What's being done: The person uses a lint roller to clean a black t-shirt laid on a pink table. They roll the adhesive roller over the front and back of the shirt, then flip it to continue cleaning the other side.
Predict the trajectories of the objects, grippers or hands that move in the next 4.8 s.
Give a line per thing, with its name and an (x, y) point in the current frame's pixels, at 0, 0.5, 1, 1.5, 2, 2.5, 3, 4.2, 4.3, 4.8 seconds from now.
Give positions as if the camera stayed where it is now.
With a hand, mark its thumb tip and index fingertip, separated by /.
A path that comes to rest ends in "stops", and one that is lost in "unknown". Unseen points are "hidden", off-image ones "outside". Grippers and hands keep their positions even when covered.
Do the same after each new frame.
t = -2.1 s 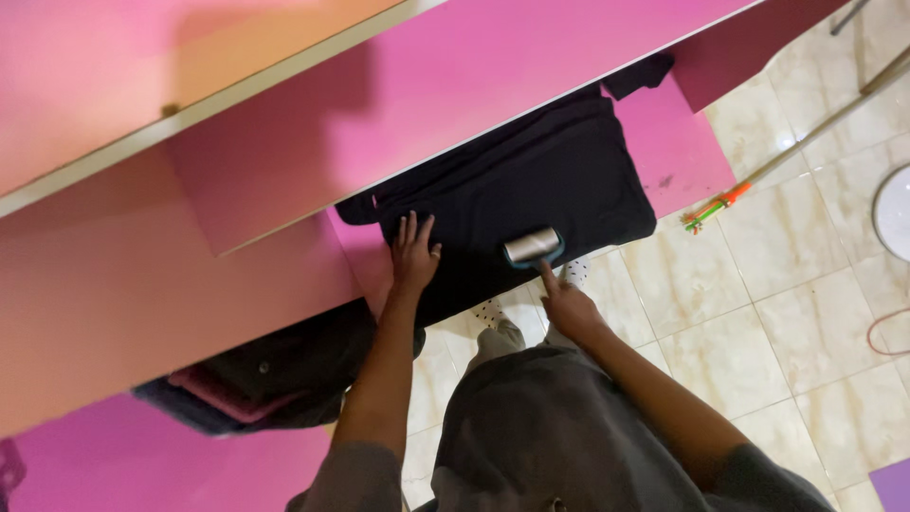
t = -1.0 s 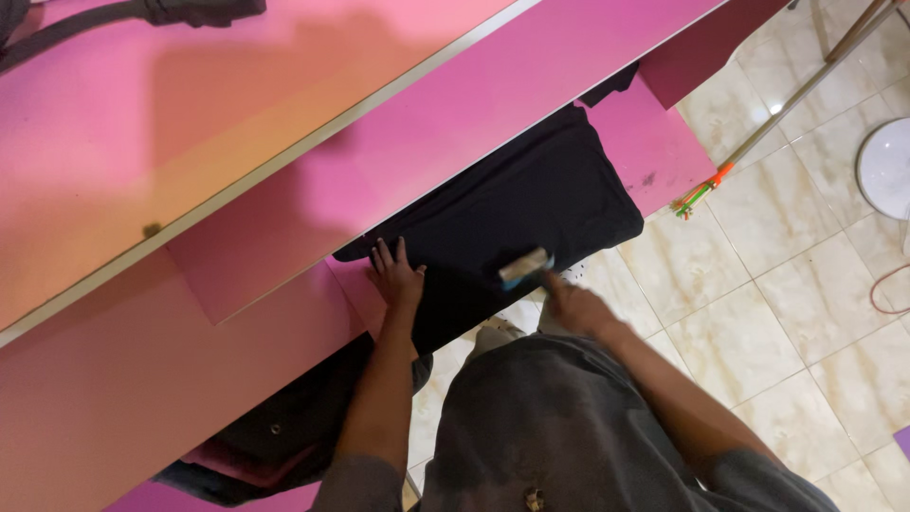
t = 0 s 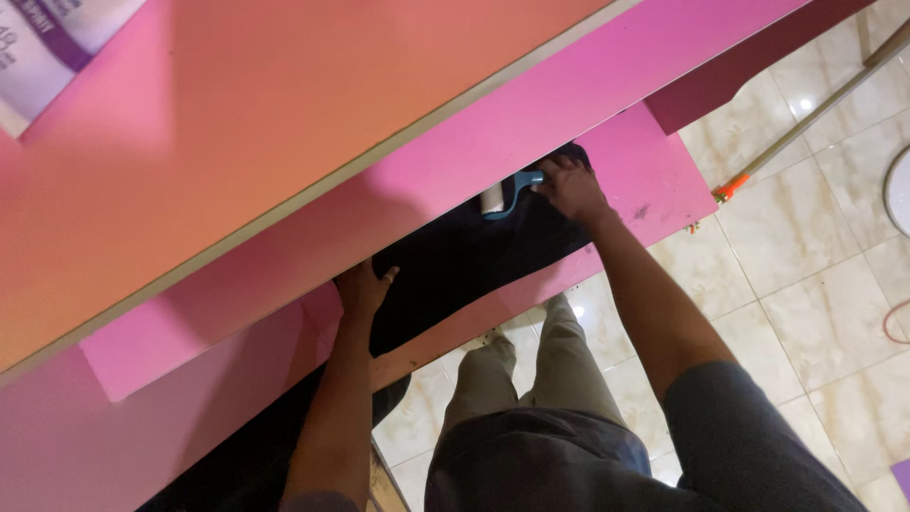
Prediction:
lint roller with teal handle: (509, 191) (560, 245) (561, 243) (519, 237) (515, 231) (540, 186) (458, 209) (374, 269) (381, 276) (528, 196)
black t-shirt with logos: (472, 249) (466, 248) (462, 238) (461, 233) (460, 232) (457, 231) (462, 232) (465, 218) (470, 221) (466, 229)
left hand: (398, 269)/(369, 239) (426, 343)/(411, 316) (418, 348)/(407, 319) (421, 348)/(412, 318) (421, 348)/(414, 320) (412, 358)/(400, 333) (412, 357)/(393, 332) (412, 360)/(392, 345) (408, 360)/(392, 343) (420, 350)/(403, 335)
right hand: (535, 191)/(541, 167) (571, 284)/(572, 247) (572, 268)/(565, 237) (532, 262)/(524, 230) (531, 256)/(521, 225) (556, 219)/(553, 185) (482, 241)/(473, 206) (390, 310)/(383, 268) (396, 317)/(387, 276) (528, 235)/(532, 195)

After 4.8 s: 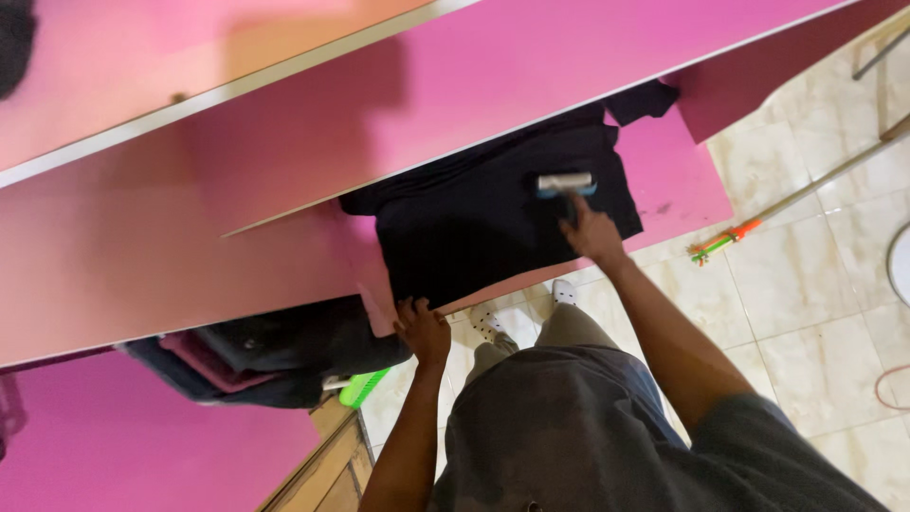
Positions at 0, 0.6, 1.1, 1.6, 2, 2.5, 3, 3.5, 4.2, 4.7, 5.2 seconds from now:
lint roller with teal handle: (567, 192) (702, 230) (803, 143) (779, 133) (789, 153) (790, 150) (707, 144) (675, 208) (669, 182) stops
black t-shirt with logos: (503, 213) (524, 206) (532, 200) (542, 222) (555, 211) (549, 197) (554, 200) (542, 213) (541, 215) (542, 217) (558, 206)
left hand: (438, 315)/(425, 299) (563, 271)/(565, 246) (609, 258)/(614, 243) (640, 311)/(633, 301) (643, 263)/(632, 246) (618, 281)/(626, 251) (535, 262)/(508, 240) (512, 294)/(486, 274) (535, 261)/(506, 235) (536, 266)/(506, 236) (559, 274)/(535, 242)
right hand: (560, 227)/(571, 192) (656, 281)/(654, 251) (716, 205)/(728, 172) (693, 192)/(703, 161) (704, 213)/(713, 177) (696, 217)/(701, 181) (639, 202)/(648, 171) (628, 256)/(633, 235) (614, 218)/(618, 200) (668, 204)/(693, 161) (675, 211)/(693, 155)

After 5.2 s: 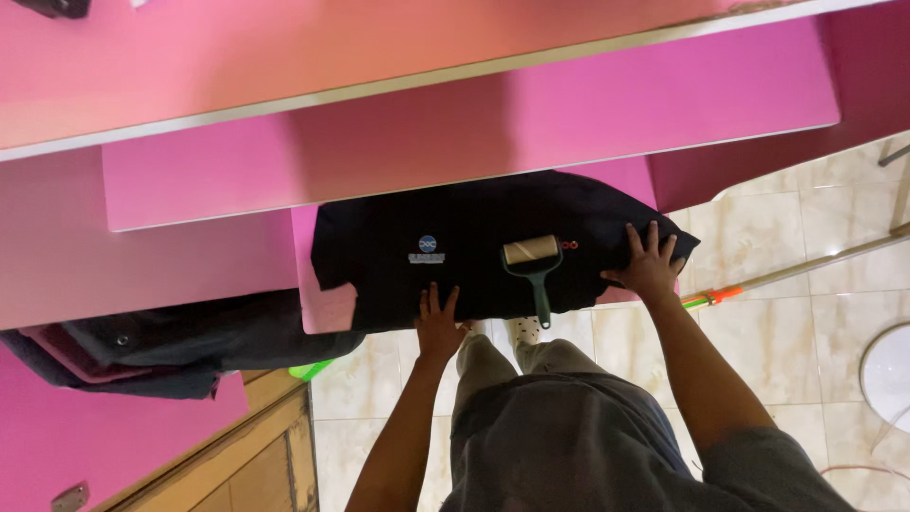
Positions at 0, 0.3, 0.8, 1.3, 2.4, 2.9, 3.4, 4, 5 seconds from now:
lint roller with teal handle: (535, 269) (535, 269) (474, 270) (403, 251) (395, 265) (381, 271) (369, 276) hidden (447, 237)
black t-shirt with logos: (481, 252) (480, 257) (453, 262) (446, 260) (441, 248) (445, 247) (438, 245) (442, 245) (435, 252)
left hand: (468, 322)/(449, 284) (402, 279)/(386, 253) (336, 264)/(314, 237) (348, 240)/(327, 213) (369, 212)/(360, 197) (319, 260)/(304, 230) (317, 258)/(298, 229) (314, 261)/(296, 232) (364, 267)/(343, 232)
right hand: (600, 278)/(628, 224) (547, 264)/(566, 236) (505, 293)/(548, 268) (456, 280)/(479, 260) (432, 312)/(442, 274) (384, 242)/(383, 210) (401, 313)/(405, 276) (381, 240)/(389, 219) (452, 263)/(471, 235)

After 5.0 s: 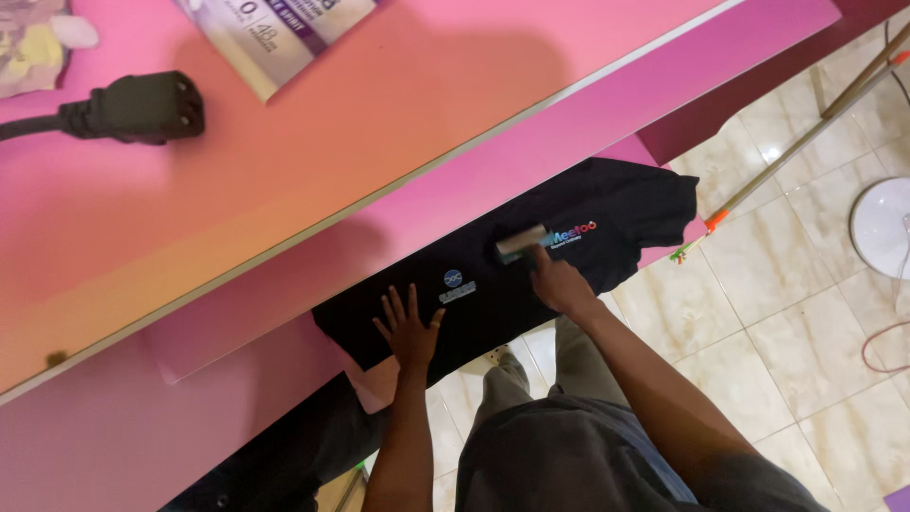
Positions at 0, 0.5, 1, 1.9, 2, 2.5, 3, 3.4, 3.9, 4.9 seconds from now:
lint roller with teal handle: (528, 249) (541, 217) (555, 225) stops
black t-shirt with logos: (503, 267) (497, 272) (509, 262) (523, 269) (523, 268) (529, 268) (526, 266) (527, 266) (528, 265) (519, 263)
left hand: (442, 309)/(409, 284) (438, 320)/(401, 296) (455, 278)/(434, 261) (521, 170)/(511, 164) (520, 171)/(510, 165) (518, 169)/(508, 165) (516, 171)/(507, 168) (518, 171)/(509, 168) (517, 173)/(508, 171) (495, 222)/(486, 212)
right hand: (533, 271)/(539, 239) (545, 252)/(551, 218) (595, 241)/(612, 214) (653, 242)/(660, 216) (655, 237)/(659, 214) (661, 232)/(676, 216) (676, 238)/(666, 217) (675, 236)/(669, 209) (690, 241)/(699, 197) (607, 244)/(615, 223)

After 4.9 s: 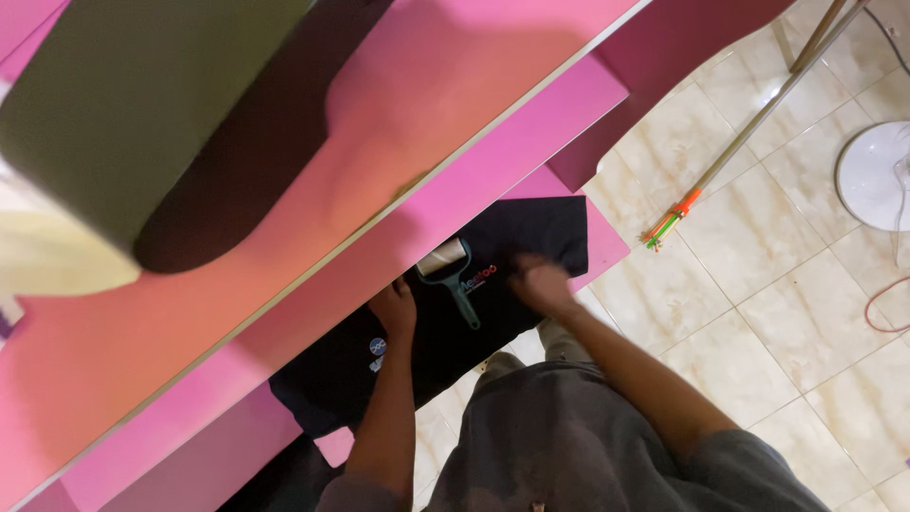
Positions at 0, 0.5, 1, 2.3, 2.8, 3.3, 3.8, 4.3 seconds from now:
lint roller with teal handle: (451, 274) (459, 263) (444, 248) (512, 313) (516, 310) (465, 224) (499, 267) (510, 270)
left hand: (402, 278)/(393, 269) (403, 373)/(374, 354) (407, 388)/(368, 359) stops
right hand: (513, 282)/(519, 259) (476, 306)/(488, 291) (455, 275)/(455, 243) (524, 340)/(527, 308) (519, 331)/(524, 302) (468, 255)/(473, 228) (505, 300)/(511, 272) (510, 296)/(515, 267)

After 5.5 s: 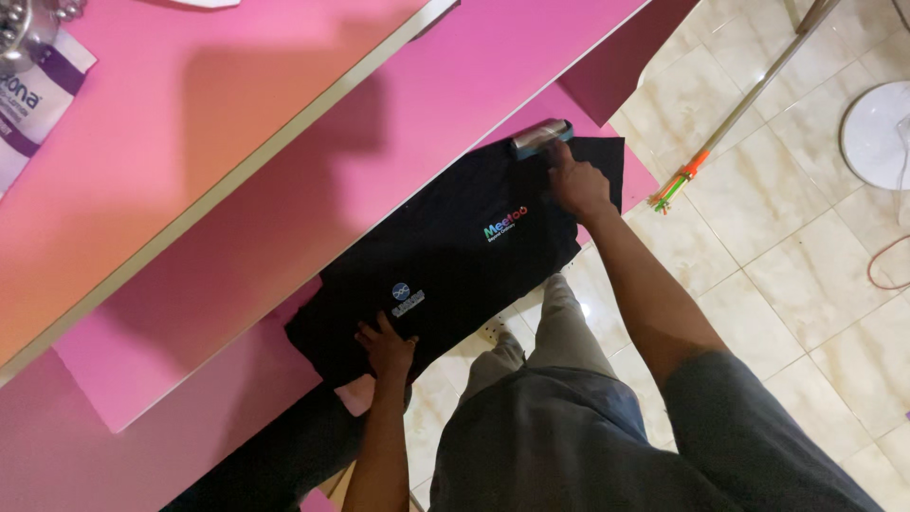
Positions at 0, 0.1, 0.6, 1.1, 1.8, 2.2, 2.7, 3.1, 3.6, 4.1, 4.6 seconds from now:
lint roller with teal handle: (546, 144) (565, 155) (589, 150) (509, 216) (499, 223) (499, 223) (499, 223) (499, 223) (518, 198) (578, 192) (585, 188)
black t-shirt with logos: (449, 259) (448, 258) (450, 258) (452, 261) (459, 261) (463, 257) (467, 253) (467, 250) (464, 244) (445, 247) (447, 245)
left hand: (418, 339)/(377, 309) (418, 339)/(377, 309) (418, 340)/(377, 310) (417, 340)/(376, 310) (418, 339)/(377, 311) (455, 293)/(425, 272) (477, 282)/(440, 264) (475, 283)/(447, 262) (419, 314)/(391, 299) (403, 339)/(370, 321) (400, 345)/(374, 324)
right hand: (553, 174)/(563, 141) (567, 189)/(579, 156) (595, 185)/(609, 151) (525, 249)/(536, 219) (599, 212)/(618, 203) (614, 199)/(623, 193) (589, 211)/(590, 163) (546, 213)/(547, 196) (527, 228)/(537, 214) (580, 212)/(584, 189) (591, 191)/(595, 170)

